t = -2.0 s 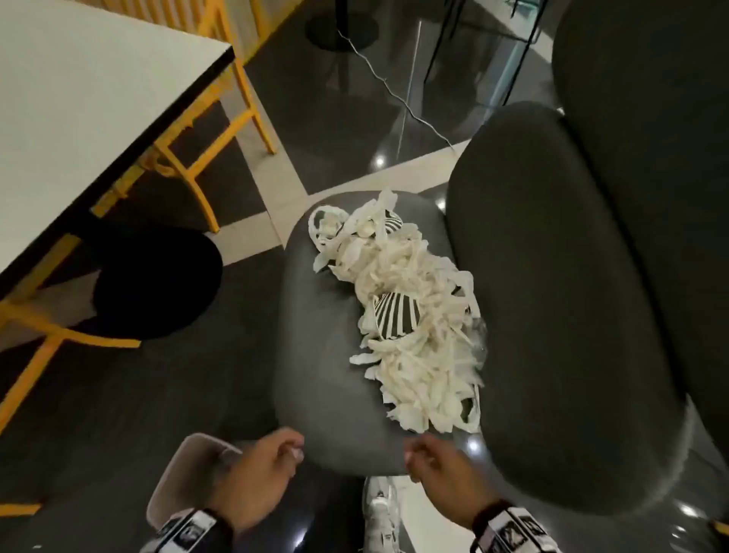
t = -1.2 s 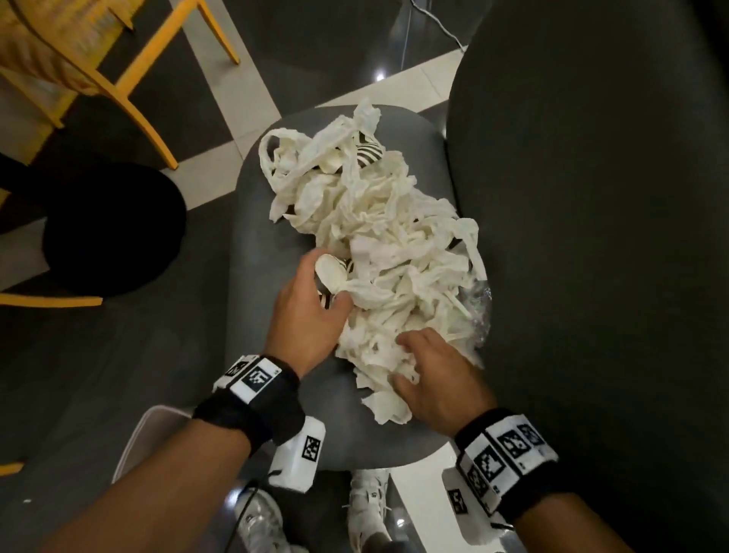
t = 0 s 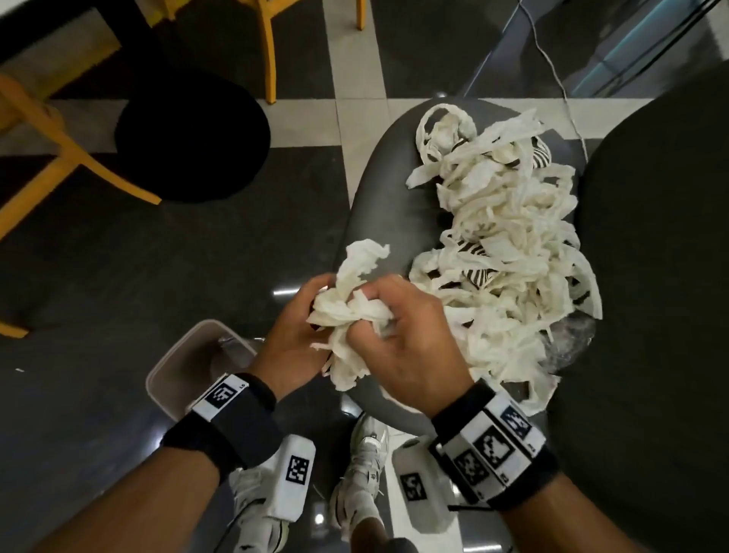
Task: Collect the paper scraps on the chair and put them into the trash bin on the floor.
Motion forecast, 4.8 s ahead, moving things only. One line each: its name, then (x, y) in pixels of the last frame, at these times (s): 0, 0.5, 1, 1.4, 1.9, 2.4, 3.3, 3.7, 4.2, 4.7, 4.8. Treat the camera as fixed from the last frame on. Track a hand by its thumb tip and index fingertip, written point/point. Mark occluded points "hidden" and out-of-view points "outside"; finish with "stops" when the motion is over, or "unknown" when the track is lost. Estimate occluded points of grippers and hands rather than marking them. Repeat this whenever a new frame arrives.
small beige trash bin: (196, 365) (196, 365) (196, 365) (196, 365) (196, 365) (196, 365) (191, 360) (181, 349) (181, 314) (192, 348) (210, 356)
bunch of white paper strips: (351, 314) (306, 322) (343, 304) (317, 304) (158, 368) (197, 369) (202, 357) (184, 354) (181, 328) (195, 349) (201, 354)
short white paper scrap: hidden hidden hidden hidden hidden hidden (213, 351) (213, 351) (289, 331) (145, 322) hidden
left hand: (344, 335)/(345, 301) (311, 324)/(322, 309) (298, 320)/(309, 327) (277, 328)/(277, 315) (149, 396)/(151, 385) (169, 409)/(173, 381) (161, 382)/(148, 376) (151, 378)/(138, 370) (142, 337)/(134, 331) (162, 368)/(155, 358) (168, 380)/(163, 368)
right hand: (351, 324)/(350, 311) (311, 347)/(323, 287) (494, 292)/(476, 263) (493, 232)/(484, 208) (165, 353)/(168, 349) (211, 389)/(224, 363) (207, 386)/(216, 379) (226, 320)/(229, 323) (280, 334)/(287, 337) (197, 327)/(195, 323) (208, 377)/(216, 365)

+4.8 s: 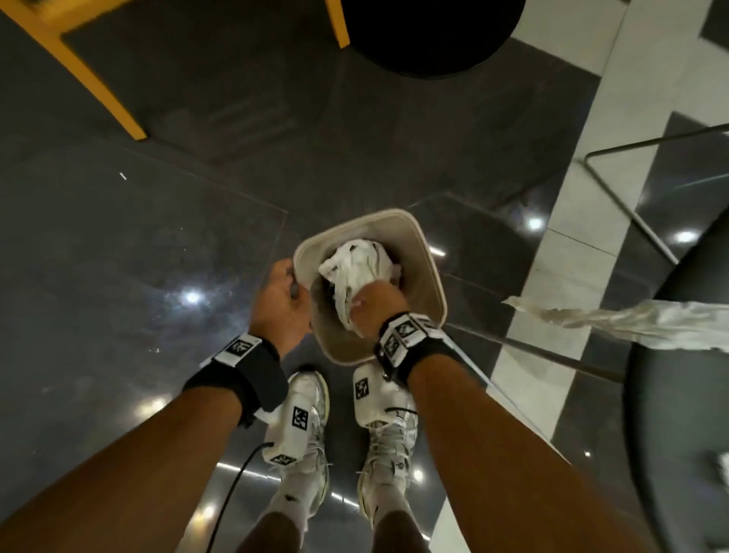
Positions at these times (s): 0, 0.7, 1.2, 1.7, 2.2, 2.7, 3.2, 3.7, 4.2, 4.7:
small beige trash bin: (370, 283) (380, 301) (388, 315) stops
bunch of white paper strips: (358, 274) (455, 320) (595, 387) (595, 387) hidden hidden hidden hidden hidden hidden
wad of paper scraps with plastic forks: (649, 323) (649, 323) (717, 421) outside outside (424, 299) (348, 313) (376, 310) hidden hidden
left hand: (305, 286)/(307, 268) outside outside outside outside (434, 332)/(462, 316) (351, 333)/(352, 284) (345, 298)/(356, 270) outside outside
right hand: (348, 305)/(355, 292) outside outside outside outside (476, 323)/(467, 313) (337, 353)/(353, 290) (425, 303)/(433, 281) outside outside

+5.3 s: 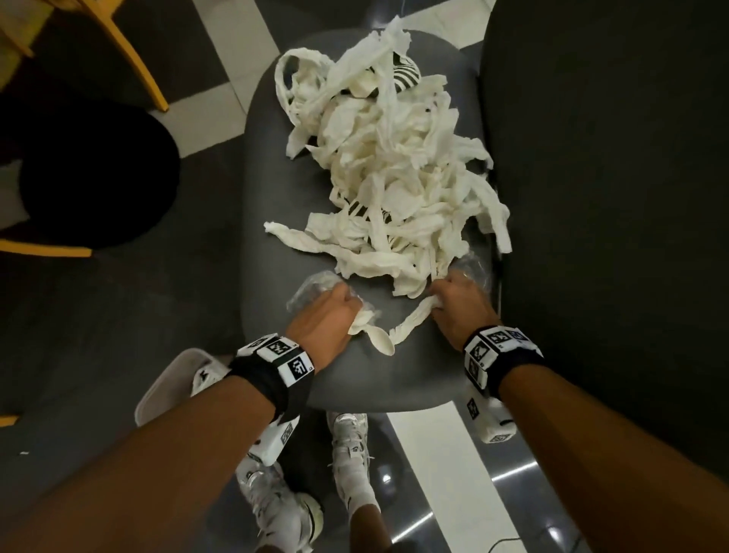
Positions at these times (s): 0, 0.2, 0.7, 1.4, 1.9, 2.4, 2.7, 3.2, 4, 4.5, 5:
paper strip with clear plastic wrap and spoon: (382, 328) (365, 321) (205, 374) (177, 403) (137, 413) hidden hidden hidden hidden hidden hidden
tangle of paper strips with striped cup: (364, 114) (364, 114) (364, 114) (364, 114) (364, 114) (364, 114) (351, 131) (318, 144) (290, 156) (265, 158) (144, 246)
left hand: (350, 325)/(358, 304) (339, 328)/(337, 317) (216, 387)/(217, 382) (185, 428)/(176, 394) (141, 341)/(153, 325) (365, 130)/(330, 65) (324, 135)/(330, 128) (299, 182)/(317, 163) (277, 192)/(263, 186) (294, 180)/(279, 201) (114, 245)/(130, 238)
right hand: (436, 307)/(432, 298) (401, 328)/(406, 317) (202, 376)/(202, 370) (204, 400)/(199, 373) (196, 348)/(187, 341) (393, 214)/(385, 210) (393, 124)/(390, 130) (321, 127)/(330, 84) (291, 106)/(295, 75) (252, 119)/(261, 127) (121, 228)/(166, 238)

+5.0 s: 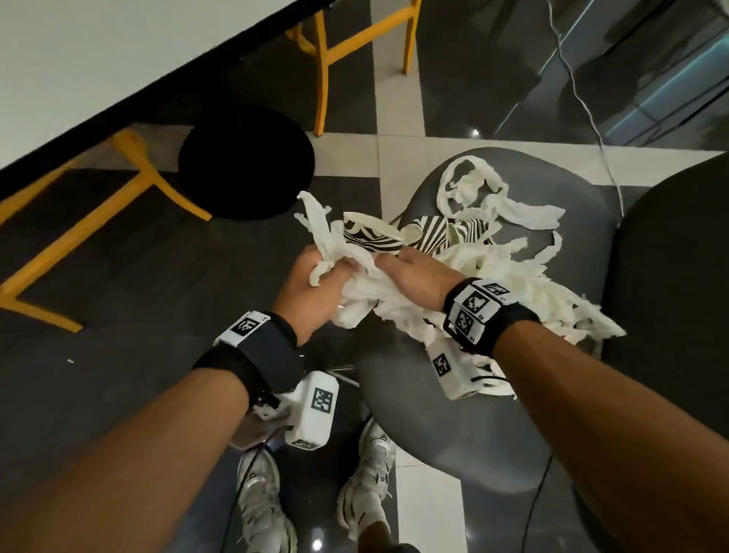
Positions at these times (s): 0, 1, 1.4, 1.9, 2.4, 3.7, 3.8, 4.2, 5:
small beige trash bin: (256, 391) (256, 391) (256, 391) (256, 391) (256, 391) (232, 388) (230, 373) (197, 350) (207, 313)
tangle of paper strips with striped cup: (359, 260) (245, 361) (250, 380) (237, 388) (244, 391) (228, 381) (231, 382) (213, 354) (223, 314)
left hand: (359, 256)/(361, 253) (245, 385)/(250, 376) (249, 395)/(251, 380) (228, 382)/(218, 358) (213, 377)/(214, 372) (199, 379)/(195, 379) (197, 378)/(189, 375) (166, 370)/(157, 364) (170, 321)/(169, 311)
right hand: (373, 248)/(376, 261) (243, 354)/(229, 355) (243, 390)/(257, 366) (223, 371)/(215, 367) (244, 366)/(234, 359) (217, 350)/(214, 348) (224, 364)/(222, 359) (214, 335)/(218, 321) (289, 299)/(298, 304)

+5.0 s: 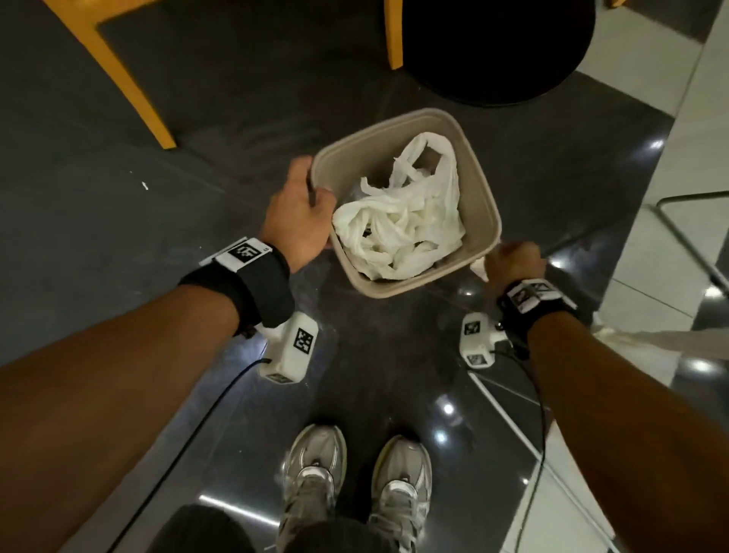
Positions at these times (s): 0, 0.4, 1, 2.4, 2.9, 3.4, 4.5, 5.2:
small beige trash bin: (406, 203) (406, 308) (456, 388) (484, 390) stops
tangle of paper strips with striped cup: (401, 219) (390, 323) (454, 379) hidden outside outside hidden hidden
curled white paper strip: (480, 268) (479, 222) hidden hidden hidden hidden hidden hidden
large clump of white paper strips: outside outside outside outside outside outside (428, 368) (423, 359)
left hand: (324, 187)/(325, 168) (335, 284)/(346, 265) (390, 331)/(377, 296) outside unknown
right hand: (490, 243)/(493, 256) (423, 275)/(413, 278) (449, 422)/(432, 374) outside outside unknown

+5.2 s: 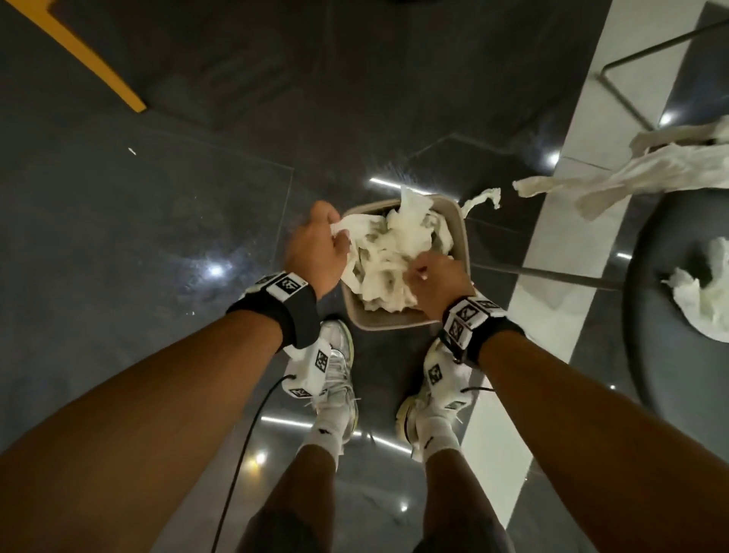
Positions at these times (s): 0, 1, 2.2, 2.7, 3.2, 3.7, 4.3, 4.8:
small beige trash bin: (401, 265) (388, 118) (408, 258) (447, 255) stops
large clump of white paper strips: (393, 253) (387, 119) (391, 251) (441, 253) (441, 253) (441, 253) (441, 253) hidden
small twisted paper scrap: (483, 200) (459, 206) hidden hidden hidden hidden hidden hidden
paper strips with flattened striped cup: (700, 291) (700, 291) (700, 291) (700, 291) (615, 269) (611, 266) (625, 272) (423, 240)
left hand: (342, 229)/(336, 219) (332, 128)/(323, 134) (366, 229)/(344, 235) (526, 191)/(527, 149) outside outside outside (458, 296)/(458, 226)
right hand: (410, 274)/(409, 274) (477, 184)/(475, 187) (372, 243)/(386, 216) (614, 174)/(580, 188) outside outside outside (444, 230)/(447, 215)

